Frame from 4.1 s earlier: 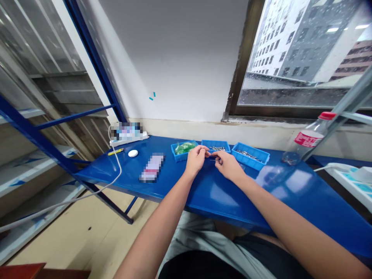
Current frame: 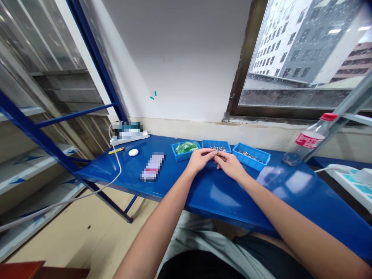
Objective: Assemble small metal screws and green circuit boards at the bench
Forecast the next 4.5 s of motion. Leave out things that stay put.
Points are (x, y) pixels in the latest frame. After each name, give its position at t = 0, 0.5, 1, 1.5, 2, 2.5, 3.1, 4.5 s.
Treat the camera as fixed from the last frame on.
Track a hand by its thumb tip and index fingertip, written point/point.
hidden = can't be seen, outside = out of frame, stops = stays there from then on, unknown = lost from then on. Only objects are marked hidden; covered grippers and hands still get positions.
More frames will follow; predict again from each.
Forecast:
small metal screw: (216, 154) (210, 148) (207, 149) (210, 153) (212, 157) (215, 152) (217, 151) (215, 154)
left hand: (217, 153)/(217, 152) (208, 148)/(211, 147) (204, 150)/(209, 149) (200, 167)/(205, 164) (206, 164)/(214, 159) (215, 155)/(216, 148) (216, 153)/(215, 148) (215, 154)/(211, 143)
right hand: (213, 156)/(211, 157) (217, 152)/(214, 155) (226, 148)/(221, 151) (221, 149)/(217, 153) (214, 157)/(213, 154) (215, 156)/(216, 153) (216, 159)/(216, 150) (216, 156)/(217, 157)

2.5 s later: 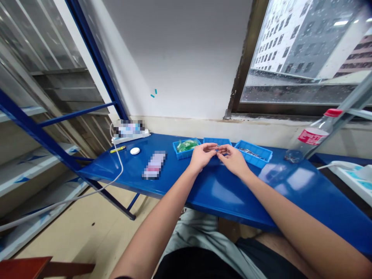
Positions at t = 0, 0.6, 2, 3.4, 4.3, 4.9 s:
blue plastic tray: (253, 153) (253, 153) (253, 153) (253, 153) (254, 148) (238, 156)
bunch of long metal screws: (253, 153) (253, 153) (253, 153) hidden hidden (232, 158)
small metal screw: (217, 150) (218, 149) (217, 152) (209, 147) hidden hidden
left hand: (217, 153)/(217, 146) (218, 151)/(216, 146) (217, 151)/(213, 141) (208, 146)/(211, 147) (212, 155)/(213, 153) (226, 175)/(215, 146)
right hand: (217, 154)/(217, 150) (218, 156)/(218, 148) (218, 153)/(218, 154) (236, 142)/(231, 145) (254, 150)/(267, 137) (244, 157)/(252, 127)

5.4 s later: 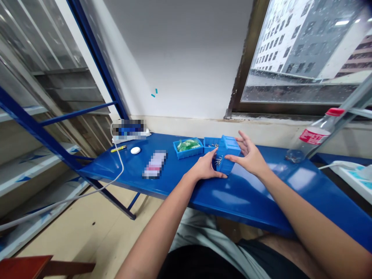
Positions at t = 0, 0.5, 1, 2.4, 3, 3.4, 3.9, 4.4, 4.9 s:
blue plastic tray: (228, 154) (227, 153) (225, 152) (246, 140) (256, 144) (253, 149) (250, 156) stops
right hand: (227, 159)/(240, 130) (225, 163)/(233, 132) (224, 161)/(229, 134) (241, 146)/(263, 121) (250, 148)/(267, 129) (252, 153)/(263, 144) (249, 164)/(257, 148) (247, 159)/(255, 147) (233, 151)/(232, 143)

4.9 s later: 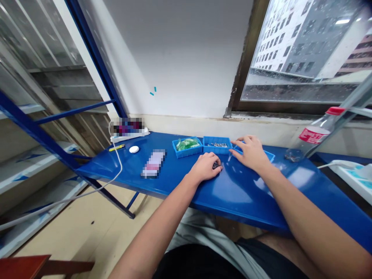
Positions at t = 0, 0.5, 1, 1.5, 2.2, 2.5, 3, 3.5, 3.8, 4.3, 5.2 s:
blue plastic tray: (217, 145) (218, 143) (230, 132) (221, 141) (242, 135) (244, 139) (247, 156) (247, 159) (242, 158) (233, 155) (232, 154)
bunch of short metal screws: (218, 145) (219, 143) (232, 134) (224, 141) (237, 140) (243, 139) (240, 160) (243, 163) (239, 161) (218, 166) (221, 168)
left hand: (223, 168)/(220, 167) (224, 168)/(222, 164) (219, 150)/(213, 150) (223, 151)/(208, 133) (217, 150)/(217, 148) (219, 154)/(220, 157) (217, 150)/(222, 155) (219, 152)/(220, 157) (220, 153)/(224, 157) (219, 150)/(223, 155) (222, 154)/(226, 156)
right hand: (232, 150)/(231, 142) (230, 148)/(228, 148) (245, 143)/(242, 139) (239, 147)/(237, 139) (252, 142)/(256, 124) (255, 146)/(258, 125) (263, 161)/(254, 137) (260, 162)/(252, 137) (249, 162)/(243, 136) (234, 157)/(239, 127) (230, 156)/(234, 128)

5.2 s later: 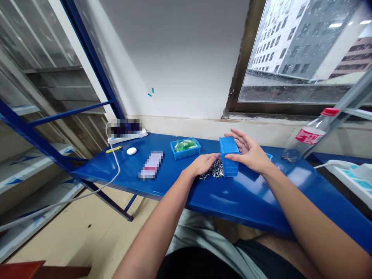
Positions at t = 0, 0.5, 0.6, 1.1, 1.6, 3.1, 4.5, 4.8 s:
blue plastic tray: (230, 156) (232, 156) (232, 156) (245, 141) (231, 136) (218, 144) stops
bunch of green circuit boards: (185, 145) (185, 145) (185, 145) (185, 145) (185, 145) (185, 145) (188, 145) (195, 146)
left hand: (219, 155)/(224, 158) (222, 158)/(226, 157) (222, 158)/(225, 157) (220, 154)/(223, 156) (219, 154)/(220, 159) (210, 148)/(212, 150) (192, 155)/(175, 136) (194, 155)/(186, 134)
right hand: (227, 158)/(231, 129) (230, 158)/(233, 128) (230, 157)/(234, 128) (251, 136)/(262, 114) (231, 147)/(237, 128) (231, 151)/(227, 148) (225, 145)/(221, 138) (194, 153)/(195, 138)

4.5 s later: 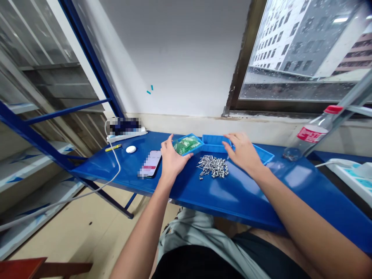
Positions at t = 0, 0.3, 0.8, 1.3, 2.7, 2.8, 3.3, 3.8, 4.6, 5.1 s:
bunch of green circuit boards: (187, 144) (195, 145) (195, 142) (195, 140) (239, 149) (238, 150) (228, 156) (228, 157) (228, 155) (227, 159)
left hand: (192, 154)/(174, 134) (194, 154)/(185, 132) (199, 155)/(194, 137) (199, 154)/(195, 137) (185, 149)/(169, 135) (187, 151)/(171, 136) (192, 146)/(181, 133) (231, 165)/(236, 153) (208, 147)/(212, 146) (210, 158)/(216, 157)
right hand: (225, 144)/(222, 136) (194, 152)/(195, 137) (195, 152)/(195, 133) (195, 144)/(195, 133) (235, 156)/(233, 145) (234, 157)/(232, 146) (229, 159)/(223, 151) (228, 159)/(225, 152) (224, 158)/(223, 150) (223, 164)/(222, 153)

